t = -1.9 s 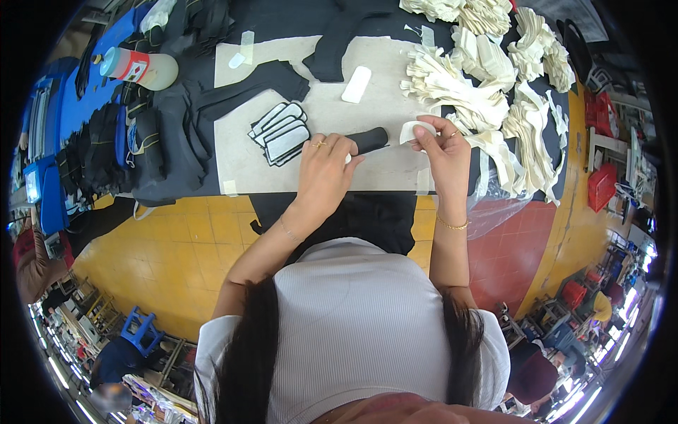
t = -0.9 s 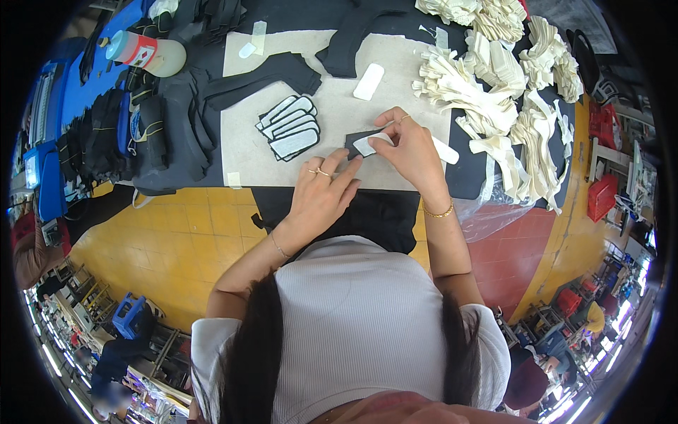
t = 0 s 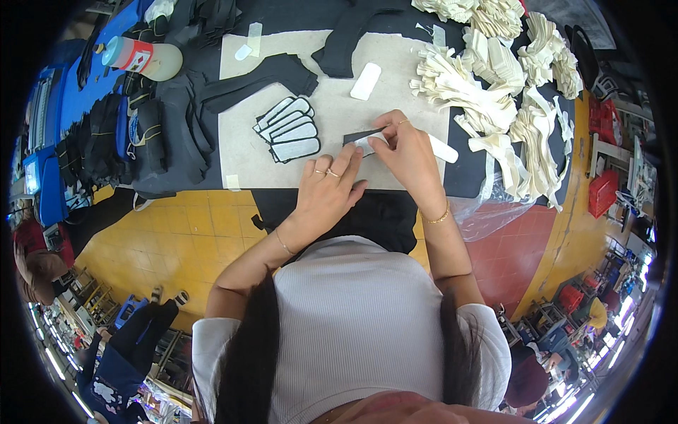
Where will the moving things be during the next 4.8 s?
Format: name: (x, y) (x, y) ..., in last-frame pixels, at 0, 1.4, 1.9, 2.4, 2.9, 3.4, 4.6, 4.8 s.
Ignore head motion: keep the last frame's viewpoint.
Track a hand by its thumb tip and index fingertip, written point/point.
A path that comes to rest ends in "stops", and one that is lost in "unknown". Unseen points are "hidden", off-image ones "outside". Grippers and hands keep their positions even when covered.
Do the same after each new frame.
white adhesive strip: (370, 144) (375, 141) (372, 142) (367, 165) (299, 157) stops
black fabric tab: (363, 140) (376, 142) (374, 144) (367, 168) (299, 159) stops
white adhesive strip: (366, 82) (366, 82) (366, 80) (374, 92) (386, 132) (390, 139) (360, 172) (365, 164)
left hand: (358, 184)/(360, 151) (363, 152)/(358, 136) (361, 149)/(353, 139) (349, 172)/(341, 164) (320, 154)/(314, 141) (330, 165)/(343, 164) (346, 184)/(349, 167) (347, 181)/(349, 163)
right hand: (373, 141)/(381, 125) (403, 125)/(405, 114) (367, 78)/(376, 60) (383, 85)/(388, 75) (398, 140)/(404, 132) (401, 131)/(404, 125) (381, 166)/(388, 158) (383, 173)/(395, 162)

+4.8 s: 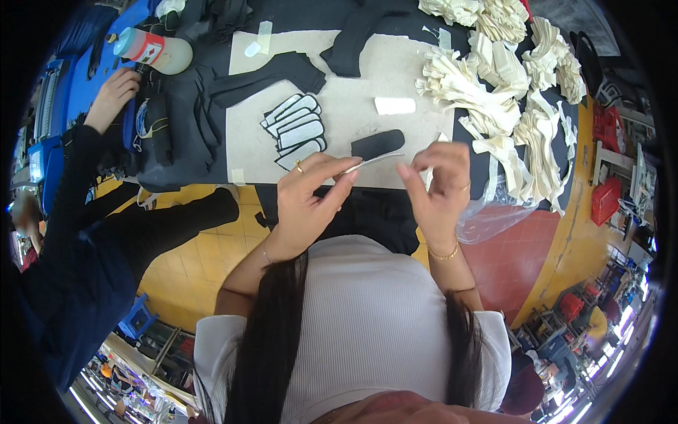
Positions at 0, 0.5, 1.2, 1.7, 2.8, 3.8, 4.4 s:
white adhesive strip: (371, 161) (373, 167) (374, 189) (352, 165) (384, 148) (371, 148) (376, 145)
cream backing paper: hidden hidden (360, 197) (557, 113) hidden hidden hidden
left hand: (353, 178)/(355, 159) (349, 185)/(364, 160) (352, 179)/(363, 179) (329, 157)/(335, 162) (345, 183)/(345, 167) (359, 195)/(359, 161) (360, 193)/(365, 157)
right hand: (388, 170)/(400, 159) (363, 185)/(366, 174) (368, 189)/(369, 191) (560, 118)/(568, 121) (388, 142)/(389, 142) (374, 140)/(379, 139) (382, 138)/(393, 140)

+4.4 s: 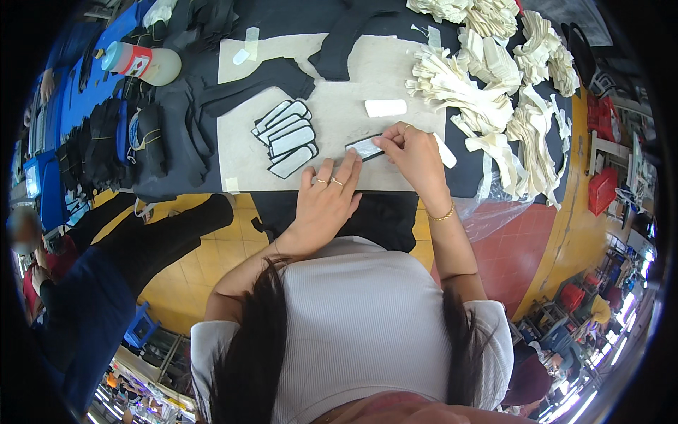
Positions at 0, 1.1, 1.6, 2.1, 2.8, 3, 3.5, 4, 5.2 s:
white adhesive strip: (368, 147) (324, 153) (291, 168) stops
black fabric tab: (367, 148) (324, 155) (292, 170) stops
white adhesive strip: (386, 107) (386, 107) (380, 106) (383, 114) (381, 155) (373, 158) (370, 157) (373, 157) (376, 154)
black fabric tab: hidden (371, 146) (372, 148) (372, 156) (363, 158) (361, 157) (363, 156) (372, 154) (376, 151)
left hand: (354, 195)/(357, 160) (321, 158)/(314, 143) (365, 165)/(362, 139) (359, 165)/(353, 155) (347, 175)/(354, 158) (348, 190)/(354, 172) (348, 191)/(357, 167) (349, 190)/(359, 164) (364, 168)/(361, 145)
right hand: (374, 140)/(386, 141) (399, 142)/(396, 133) (379, 116)/(379, 97) (380, 117)/(381, 104) (369, 153)/(378, 139) (363, 154)/(375, 136) (363, 153)/(373, 133) (386, 154)/(397, 138) (386, 160)/(394, 142)

